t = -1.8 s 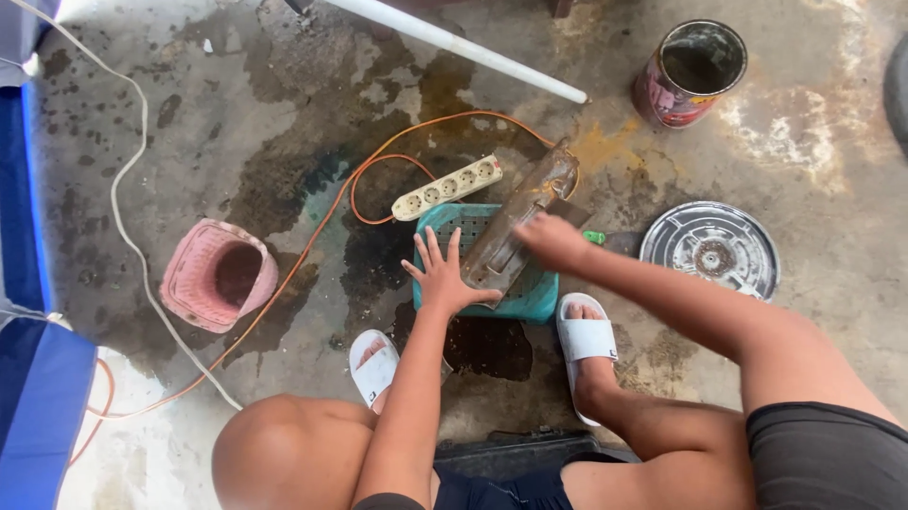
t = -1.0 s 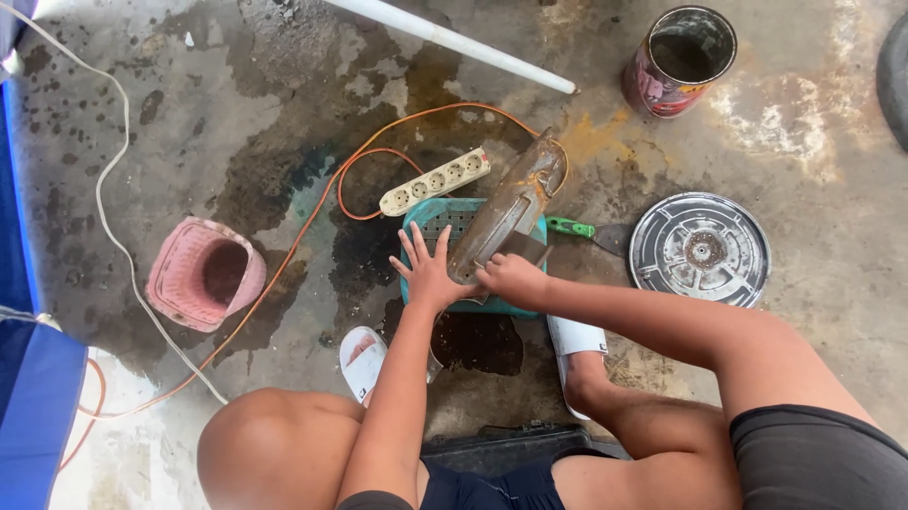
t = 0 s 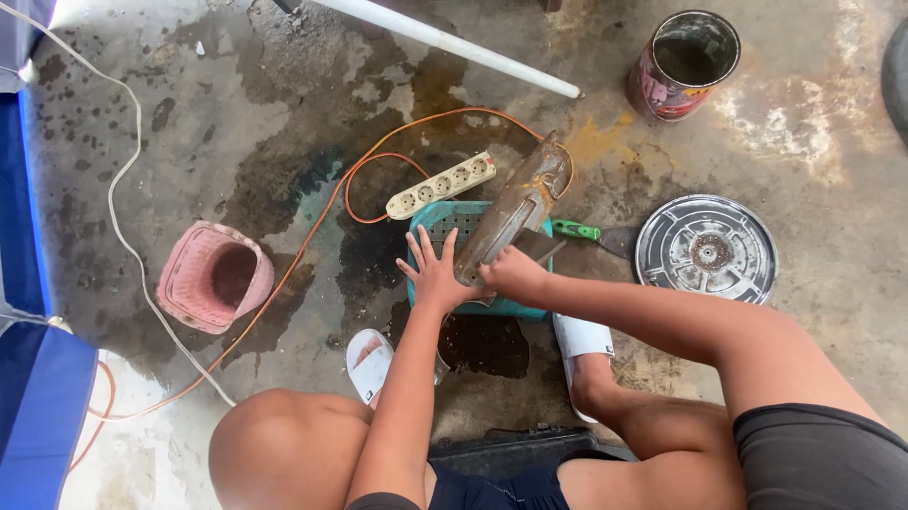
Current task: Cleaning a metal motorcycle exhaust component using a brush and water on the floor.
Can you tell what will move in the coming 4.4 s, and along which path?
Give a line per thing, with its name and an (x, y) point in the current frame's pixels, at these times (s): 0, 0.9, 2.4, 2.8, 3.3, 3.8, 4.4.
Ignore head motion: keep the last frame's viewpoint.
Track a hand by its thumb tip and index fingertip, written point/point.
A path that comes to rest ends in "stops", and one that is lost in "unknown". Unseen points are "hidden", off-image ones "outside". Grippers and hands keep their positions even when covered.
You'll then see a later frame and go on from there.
dark piece of sandpaper: (535, 246) (561, 216) (540, 241) (545, 227) (546, 227) (551, 215) (538, 234)
right hand: (508, 251)/(510, 254) (515, 239)/(518, 242) (502, 270)/(503, 269) (507, 257)/(510, 257) (510, 258)/(510, 259) (517, 245)/(515, 245) (504, 265)/(505, 265)

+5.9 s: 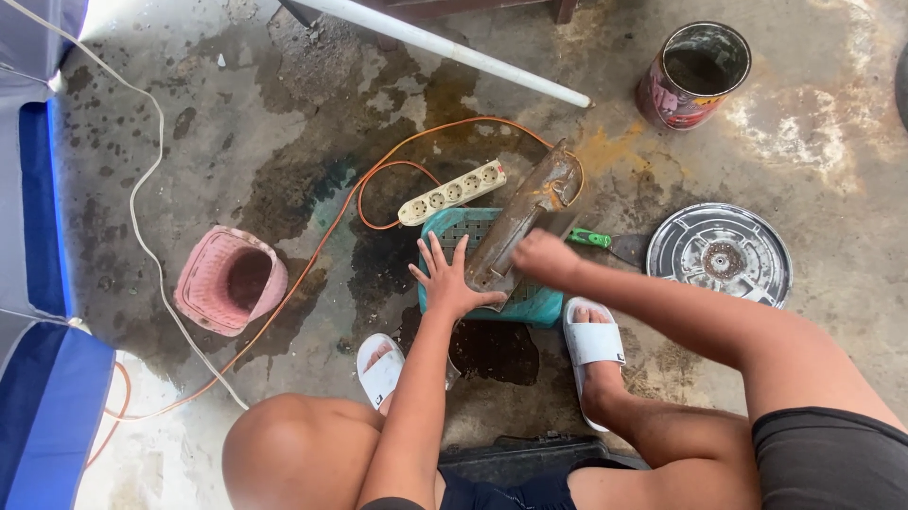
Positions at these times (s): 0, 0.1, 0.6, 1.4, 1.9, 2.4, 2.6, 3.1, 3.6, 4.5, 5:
dark piece of sandpaper: (556, 227) (577, 207) (553, 232) (569, 207) (570, 212) (576, 201) (562, 224) (581, 202) (567, 212) stops
right hand: (524, 254)/(524, 255) (539, 234)/(540, 234) (522, 267)/(522, 267) (538, 237)/(540, 238) (535, 242)/(537, 244) (540, 230)/(543, 232) (529, 255)/(530, 256) (544, 226)/(547, 229) (531, 242)/(535, 243) (538, 243)/(538, 246) (538, 243)/(538, 250)

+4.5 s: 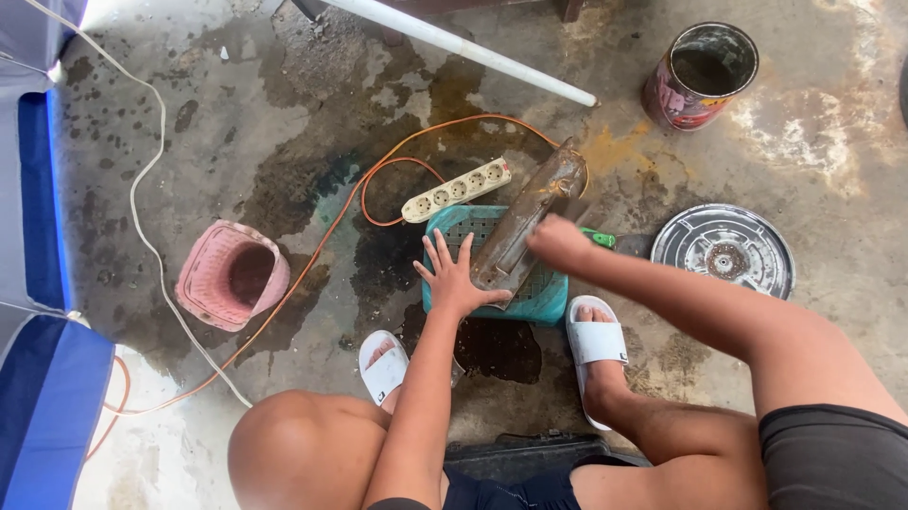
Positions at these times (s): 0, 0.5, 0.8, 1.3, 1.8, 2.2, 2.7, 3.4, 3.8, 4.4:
dark piece of sandpaper: (570, 211) (572, 208) (567, 212) (573, 199) (559, 226) (563, 216) (572, 215) (561, 221) (558, 230) (565, 225)
right hand: (540, 242)/(540, 245) (540, 242)/(540, 249) (536, 245)/(535, 247) (542, 226)/(544, 228) (528, 257)/(531, 259) (536, 246)/(536, 248) (539, 246)/(537, 249) (535, 253)/(537, 256) (531, 262)/(532, 264) (534, 255)/(533, 256)

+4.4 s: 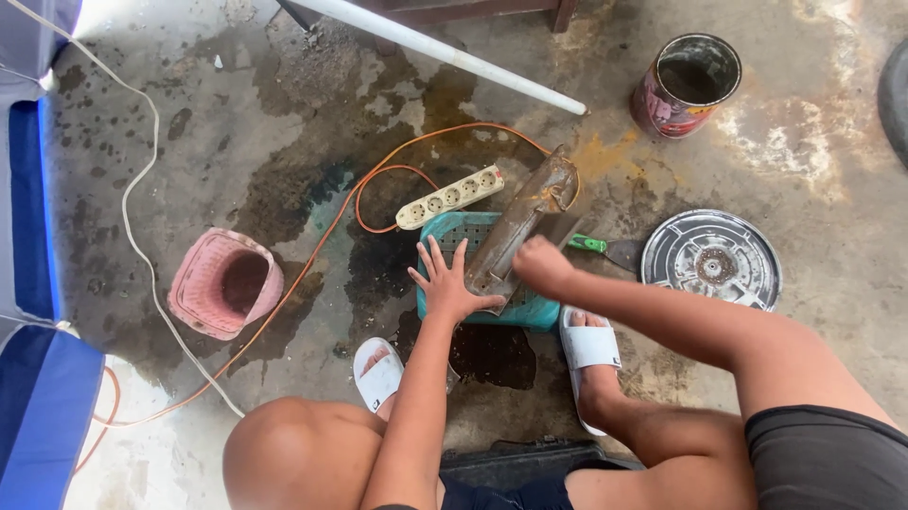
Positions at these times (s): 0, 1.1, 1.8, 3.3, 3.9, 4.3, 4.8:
rusty metal exhaust cover: (516, 228) (518, 225) (516, 221) (518, 251) (512, 245) (490, 167) (507, 197)
dark piece of sandpaper: (555, 231) (570, 215) (562, 220) (549, 267) (537, 277) (541, 247) (551, 250)
left hand: (506, 299)/(461, 238) (503, 295)/(468, 234) (509, 292)/(473, 238) (463, 268)/(453, 248) (447, 274)/(449, 271) (424, 221)/(422, 212) (428, 242)/(429, 237)
right hand: (525, 260)/(524, 261) (539, 236)/(537, 237) (541, 265)/(524, 232) (531, 317)/(518, 284) (536, 311)/(523, 302) (560, 265)/(552, 260) (569, 269)/(561, 258)

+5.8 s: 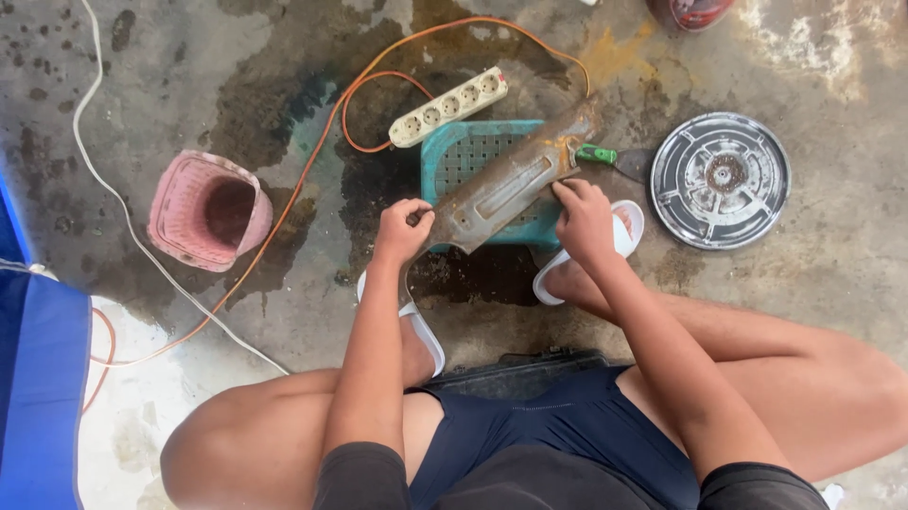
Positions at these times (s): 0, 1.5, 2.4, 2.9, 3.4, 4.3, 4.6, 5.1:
dark piece of sandpaper: (570, 181) (549, 188) (551, 195) (550, 198) (542, 203) (554, 191) stops
left hand: (430, 217)/(430, 211) (508, 248)/(484, 175) stops
right hand: (566, 209)/(551, 184) (523, 210)/(551, 177) (533, 213)/(553, 181) (532, 216)/(553, 183) (516, 220)/(538, 186) (536, 203)/(554, 177) (534, 206)/(556, 181) (540, 199)/(555, 179)

